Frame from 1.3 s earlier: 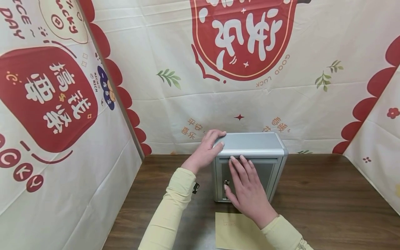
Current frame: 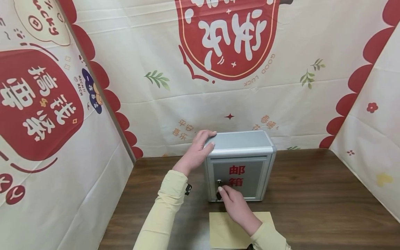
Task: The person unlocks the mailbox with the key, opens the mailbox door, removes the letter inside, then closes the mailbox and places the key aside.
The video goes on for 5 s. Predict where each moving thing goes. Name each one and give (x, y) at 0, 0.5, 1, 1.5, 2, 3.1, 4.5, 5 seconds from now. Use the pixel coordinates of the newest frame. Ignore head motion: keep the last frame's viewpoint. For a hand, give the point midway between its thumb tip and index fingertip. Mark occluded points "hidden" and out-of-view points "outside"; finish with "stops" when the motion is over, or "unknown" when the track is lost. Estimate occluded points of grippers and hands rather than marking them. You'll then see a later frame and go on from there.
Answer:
bunch of black-headed keys: (219, 190) (219, 190) (219, 188) (219, 187) (219, 187) (226, 197) (280, 216) (280, 217)
right hand: (224, 190) (224, 190) (223, 191) (224, 191) (224, 187) (230, 198) (291, 212) (290, 213)

